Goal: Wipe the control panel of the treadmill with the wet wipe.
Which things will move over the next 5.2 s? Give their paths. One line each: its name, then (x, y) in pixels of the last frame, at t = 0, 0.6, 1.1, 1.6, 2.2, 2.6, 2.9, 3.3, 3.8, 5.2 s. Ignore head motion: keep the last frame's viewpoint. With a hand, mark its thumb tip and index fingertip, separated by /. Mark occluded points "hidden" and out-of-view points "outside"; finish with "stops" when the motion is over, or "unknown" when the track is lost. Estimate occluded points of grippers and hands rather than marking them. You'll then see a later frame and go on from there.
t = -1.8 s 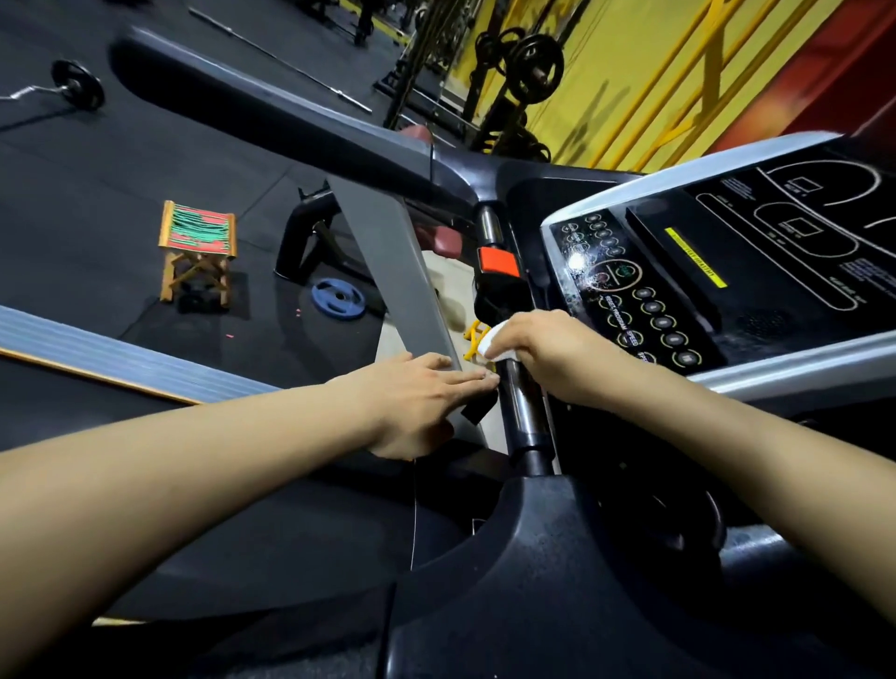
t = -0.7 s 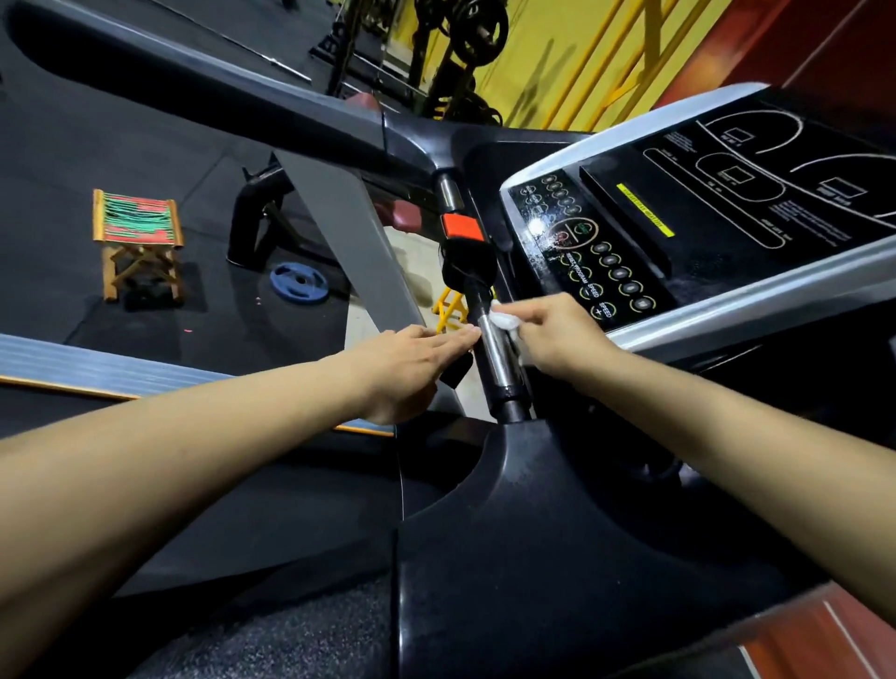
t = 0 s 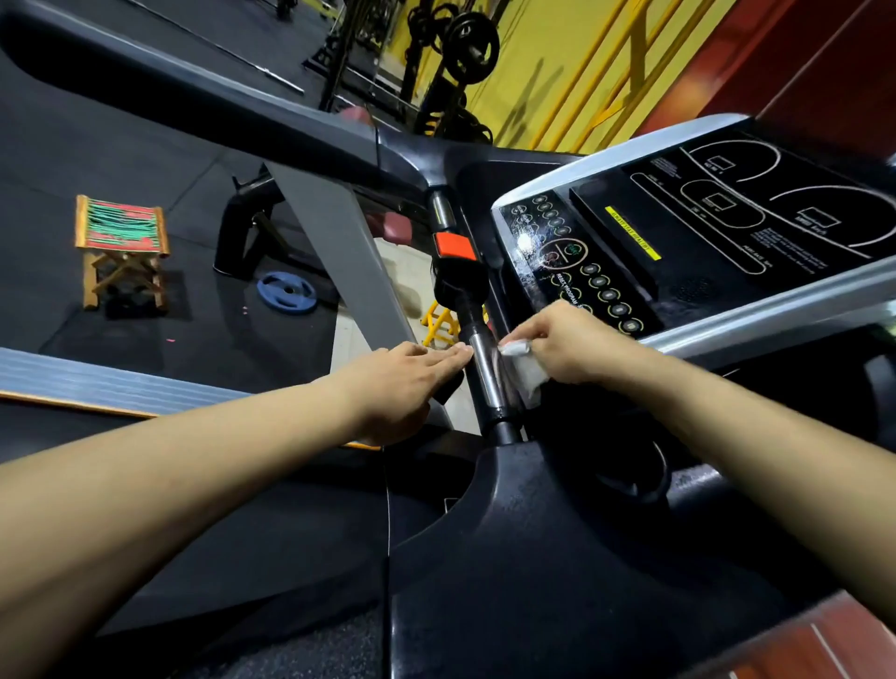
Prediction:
white wet wipe: (521, 358) (527, 385) (531, 407) (555, 435) (479, 430) (529, 440) (729, 407) (758, 392) (776, 380) (875, 340)
left hand: (413, 392)/(474, 340) (419, 406)/(471, 341) (426, 395)/(476, 340) (433, 390)/(497, 351) (417, 394)/(490, 351) (433, 400)/(497, 348) (541, 398)/(569, 368) (607, 428)/(626, 391) (611, 425)/(636, 387) (605, 423)/(619, 410)
right hand: (520, 345)/(500, 349) (495, 323)/(494, 315) (535, 405)/(522, 405) (555, 425)/(541, 430) (503, 440)/(473, 440) (539, 452)/(513, 444) (741, 444)/(737, 440) (724, 444)/(717, 425) (747, 442)/(749, 377) (845, 370)/(882, 347)

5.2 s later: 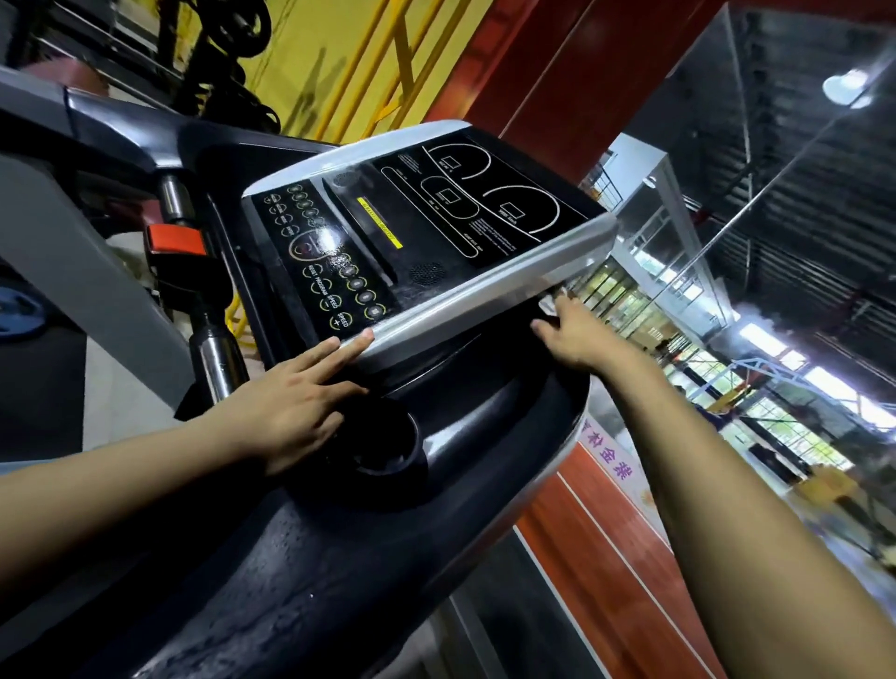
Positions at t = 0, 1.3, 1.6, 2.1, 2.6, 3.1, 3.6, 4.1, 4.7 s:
white wet wipe: (552, 302) (415, 483) (354, 486) (338, 436) (307, 429) (356, 401) hidden hidden (273, 447)
left hand: (343, 408)/(368, 392) (335, 408)/(361, 386) (255, 402)/(264, 375) (250, 411)/(253, 371) (240, 406)/(255, 365) (238, 406)/(259, 360) (241, 404)/(256, 368) (234, 406)/(260, 362) (234, 396)/(259, 363)
right hand: (536, 327)/(558, 307) (405, 490)/(417, 494) (349, 481)/(350, 503) (323, 415)/(317, 421) (350, 442)/(314, 454) (386, 411)/(368, 410) (377, 444)/(375, 432) (389, 462)/(379, 466) (310, 456)/(258, 440)

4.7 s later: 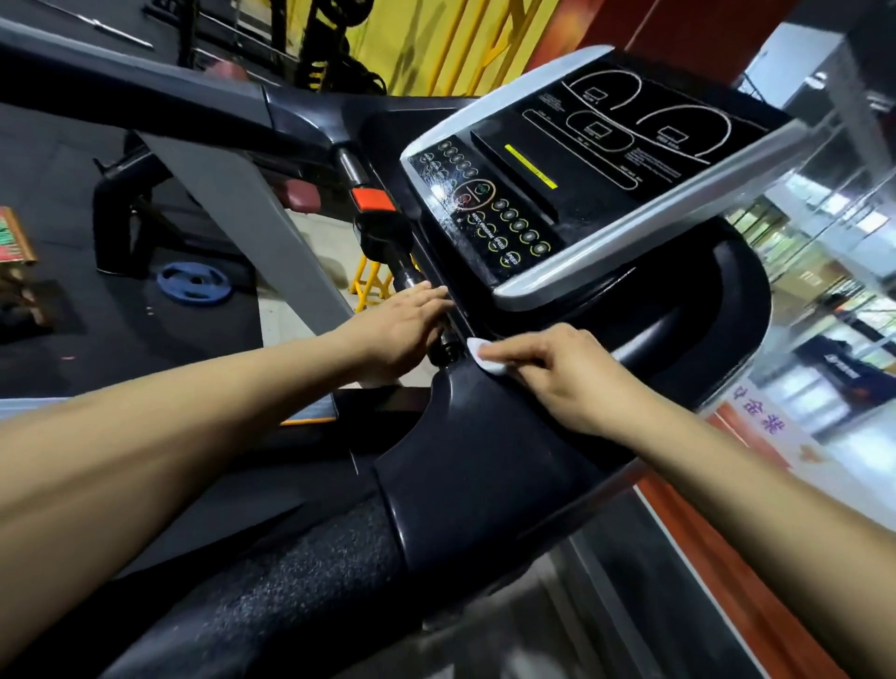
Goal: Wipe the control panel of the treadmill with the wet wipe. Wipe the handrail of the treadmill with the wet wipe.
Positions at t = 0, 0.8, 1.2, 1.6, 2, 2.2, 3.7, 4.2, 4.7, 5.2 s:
white wet wipe: (484, 356) (507, 430) (701, 393) (764, 354) (768, 356) (771, 343) hidden (707, 195) (689, 188) (672, 182)
left hand: (438, 321)/(448, 297) (452, 347)/(466, 331) (646, 406)/(668, 366) (741, 427)/(753, 374) (746, 423)/(742, 367) (749, 417)/(746, 361) (726, 266)/(701, 241) stops
right hand: (513, 364)/(474, 350) (536, 442)/(496, 440) (698, 443)/(681, 391) (747, 389)/(762, 346) (747, 386)/(777, 346) (758, 373)/(780, 334) (633, 156)/(617, 144) (702, 215)/(696, 213) (625, 161)/(613, 149) (667, 204)/(665, 188)

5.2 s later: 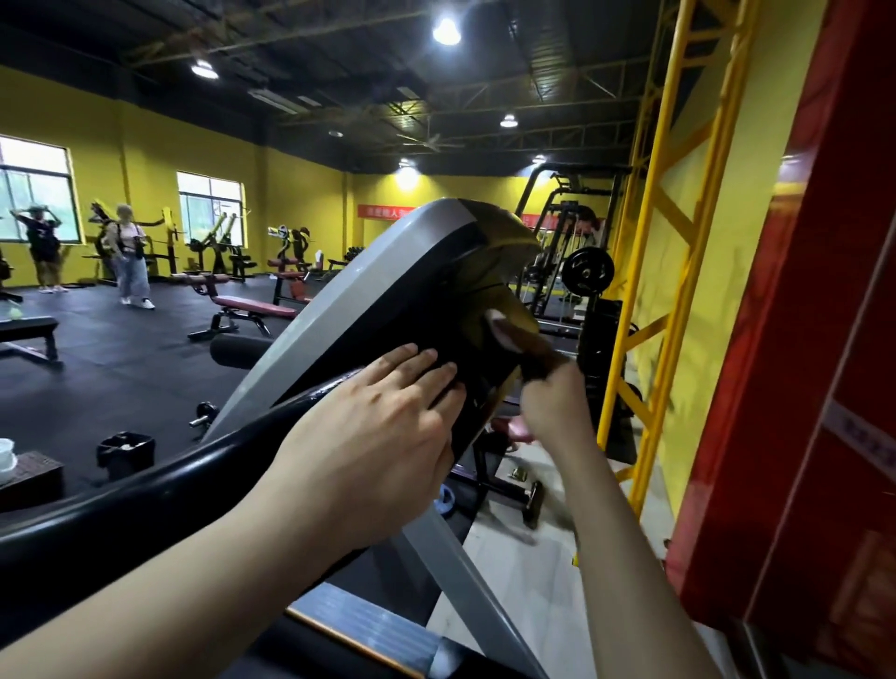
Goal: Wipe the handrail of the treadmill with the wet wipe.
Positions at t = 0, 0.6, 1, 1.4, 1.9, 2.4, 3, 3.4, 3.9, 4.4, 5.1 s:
white wet wipe: (501, 329) (520, 367) (518, 374) (516, 382) (416, 354) (392, 359) (411, 397) (106, 546) outside outside (7, 595)
left hand: (441, 434)/(440, 393) (444, 436)/(441, 395) (445, 432)/(444, 394) (448, 432)/(441, 404) (219, 522)/(251, 422) (127, 560)/(157, 456) (93, 574)/(146, 463) (24, 600)/(83, 490) outside outside outside
right hand: (515, 359)/(497, 338) (509, 385)/(502, 365) (536, 329)/(520, 335) (499, 386)/(504, 365) (437, 381)/(391, 336) (430, 381)/(373, 345) (430, 441)/(399, 378) (105, 627)/(76, 517) outside outside (2, 663)/outside

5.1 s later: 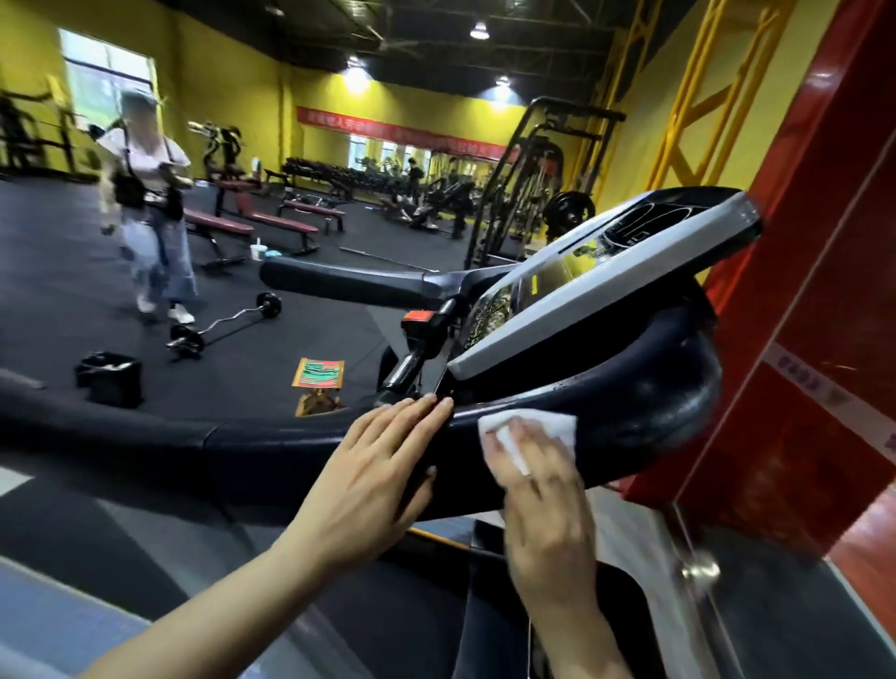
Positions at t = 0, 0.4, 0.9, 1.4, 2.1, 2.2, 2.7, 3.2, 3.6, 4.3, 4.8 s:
white wet wipe: (526, 438) (441, 424) (412, 475) (368, 469) (350, 396) (359, 399) (307, 408) (320, 438) (431, 486) (257, 412) (284, 406)
left hand: (431, 469)/(443, 401) (385, 469)/(378, 407) (370, 471)/(375, 409) (302, 471)/(317, 412) (245, 458)/(259, 412) (244, 457)/(258, 412) (247, 462)/(258, 419) (246, 460)/(255, 418) (245, 458)/(255, 420) (131, 445)/(154, 412) (111, 440)/(129, 411)
right hand: (526, 476)/(503, 432) (432, 463)/(411, 424) (406, 510)/(387, 474) (361, 499)/(340, 460) (352, 407)/(354, 397) (363, 404)/(371, 402) (315, 409)/(315, 406) (309, 470)/(303, 422) (408, 520)/(423, 474) (222, 419)/(237, 431) (285, 401)/(296, 415)

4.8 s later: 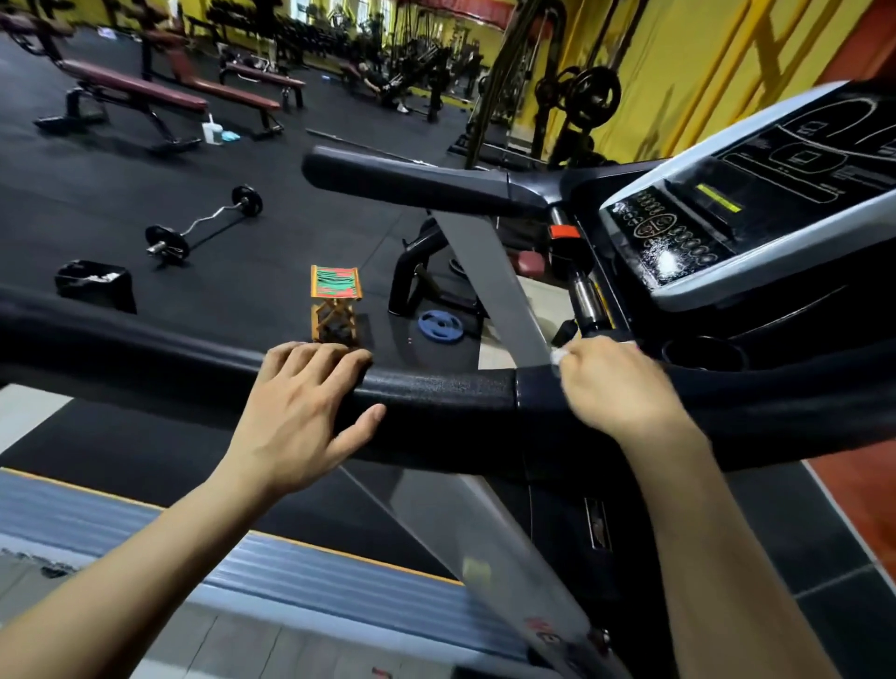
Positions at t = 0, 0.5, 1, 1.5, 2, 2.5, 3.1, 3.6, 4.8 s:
white wet wipe: (559, 357) (534, 355) (398, 359) (329, 382) (321, 404) (437, 446) (335, 454) (288, 344) (70, 297)
left hand: (377, 403)/(359, 364) (308, 384)/(285, 357) (269, 379)/(252, 348) (268, 383)/(254, 348) (259, 386)/(251, 348) (236, 384)/(251, 340) (87, 363)/(130, 306) (10, 343)/(52, 290) outside
right hand: (576, 354)/(565, 365) (519, 350)/(518, 371) (387, 370)/(378, 360) (323, 421)/(309, 375) (321, 420)/(324, 391) (422, 471)/(439, 441) (320, 465)/(345, 444) (280, 372)/(290, 346) (63, 328)/(72, 297)

